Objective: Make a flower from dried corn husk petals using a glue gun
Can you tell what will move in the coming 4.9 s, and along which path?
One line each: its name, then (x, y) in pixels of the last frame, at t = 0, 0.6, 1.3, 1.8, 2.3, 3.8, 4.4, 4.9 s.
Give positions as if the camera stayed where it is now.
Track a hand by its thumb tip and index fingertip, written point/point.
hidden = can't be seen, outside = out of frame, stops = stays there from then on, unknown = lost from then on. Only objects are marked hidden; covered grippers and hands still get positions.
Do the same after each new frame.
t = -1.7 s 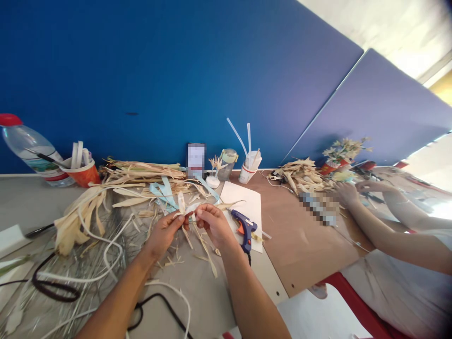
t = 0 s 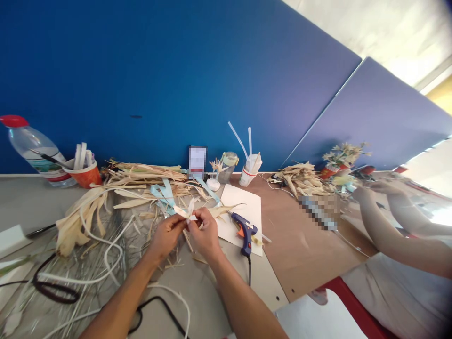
corn husk petal flower: (188, 215) (188, 215) (185, 216) (187, 224) (188, 226) (185, 221) stops
left hand: (188, 222)/(193, 221) (188, 220)/(193, 216) (186, 220)/(186, 220) (191, 226)/(189, 225) (190, 228)/(188, 230) (186, 222)/(187, 224) stops
right hand: (191, 221)/(190, 220) (192, 220)/(190, 221) (191, 215)/(190, 220) (193, 217)/(198, 224) (192, 219)/(197, 225) (198, 213)/(197, 215) (189, 229)/(191, 234) (187, 227)/(189, 232)

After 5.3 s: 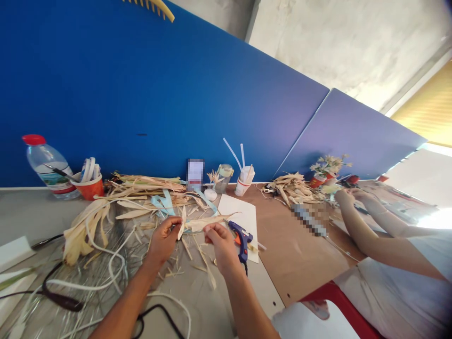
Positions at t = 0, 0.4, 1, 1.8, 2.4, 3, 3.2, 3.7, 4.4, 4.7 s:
blue glue gun: (241, 239) (241, 239) (241, 239) (242, 237) (258, 228) (254, 220) (251, 220) (241, 211) (219, 225) (215, 228)
right hand: (206, 229)/(205, 232) (189, 231)/(187, 239) (186, 233)/(190, 239) (245, 244)/(247, 255) (251, 239)/(253, 241) (251, 222)/(252, 225) (253, 220)/(246, 219) (243, 213)/(232, 211) (215, 233)/(211, 237) (210, 237)/(210, 245)

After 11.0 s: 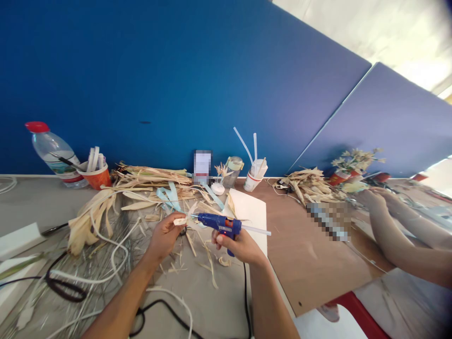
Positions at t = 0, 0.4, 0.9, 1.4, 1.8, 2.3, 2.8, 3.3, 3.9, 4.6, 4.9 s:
corn husk petal flower: (186, 220) (184, 220) (186, 222) (186, 220) (184, 220) (181, 217) (176, 215) (177, 216) (180, 214) (183, 217) (185, 218)
blue glue gun: (223, 226) (221, 226) (220, 226) (220, 226) (219, 226) (232, 217) (257, 222) stops
right hand: (216, 237)/(216, 243) (215, 238)/(212, 242) (214, 238)/(213, 243) (215, 239)/(214, 243) (214, 238)/(214, 243) (234, 223)/(222, 224) (259, 216)/(253, 217) (256, 217)/(256, 216) (258, 224)/(256, 224) (183, 221)/(179, 219) (186, 225)/(186, 221)

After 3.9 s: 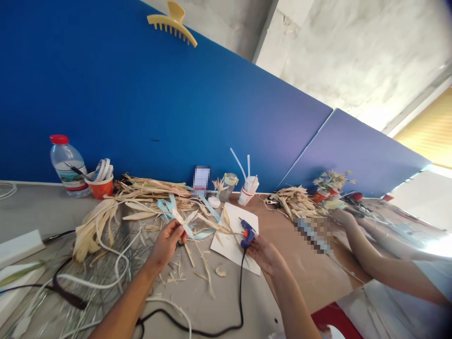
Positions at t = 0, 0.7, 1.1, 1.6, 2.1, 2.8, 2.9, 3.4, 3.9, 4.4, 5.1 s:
corn husk petal flower: (184, 223) (186, 225) (188, 227) (188, 228) (188, 227) (193, 237) (193, 237) (177, 220) (172, 215) (174, 214) (176, 214)
wide dried corn husk: (211, 222) (211, 222) (211, 222) (211, 222) (211, 222) (211, 222) (211, 222) (211, 222) (210, 218) (212, 212) (211, 214)
left hand: (185, 226)/(186, 230) (187, 227)/(187, 232) (190, 229)/(189, 234) (190, 230)/(188, 237) (189, 230)/(189, 234) (193, 237)/(195, 237) (194, 238)/(195, 238) (182, 224)/(181, 221) (177, 220)/(177, 222) (178, 219)/(177, 222) (182, 221)/(179, 222)
right hand: (253, 236)/(251, 236) (186, 230)/(183, 227) (189, 233)/(190, 229) (190, 231)/(191, 233) (199, 229)/(196, 226) (201, 226)/(203, 230) (199, 228)/(202, 230) (215, 218)/(210, 220) (215, 224)/(213, 214) (217, 219)/(213, 216) (215, 225)/(205, 222)

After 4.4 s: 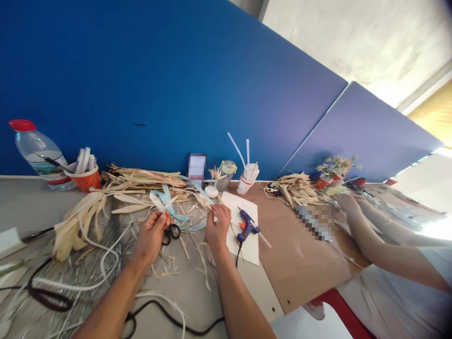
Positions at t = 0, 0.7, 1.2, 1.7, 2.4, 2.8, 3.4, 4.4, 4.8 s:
corn husk petal flower: (163, 208) (165, 208) (169, 218) (164, 218) (157, 219) (160, 218) (164, 216) stops
wide dried corn husk: (206, 204) (203, 207) (199, 210) (187, 206) (193, 210) (200, 212) (195, 216) (194, 216) (190, 219)
left hand: (168, 213)/(168, 216) (172, 216)/(169, 216) (179, 222)/(181, 218) unknown
right hand: (212, 211)/(207, 208) (209, 218)/(198, 215) (204, 217)/(196, 214) (201, 215)/(201, 205) (194, 217)/(195, 220) (193, 218)/(194, 213) (189, 221)/(188, 219) (187, 225)/(186, 226) (196, 216)/(196, 220)

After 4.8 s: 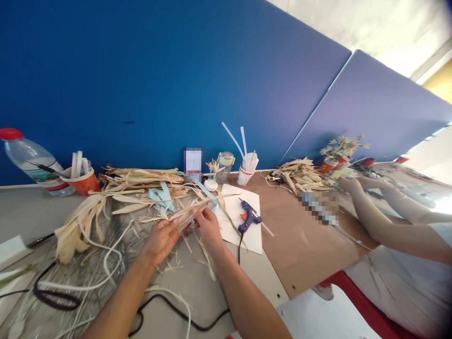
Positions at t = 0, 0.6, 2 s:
corn husk petal flower: (161, 217) (160, 216) (125, 215)
wide dried corn husk: (188, 215) (187, 215) (154, 201)
left hand: (182, 218)/(186, 209) (178, 218)/(182, 208) (151, 209)/(146, 205)
right hand: (194, 211)/(194, 216) (201, 208)/(202, 213) (174, 233)/(177, 224)

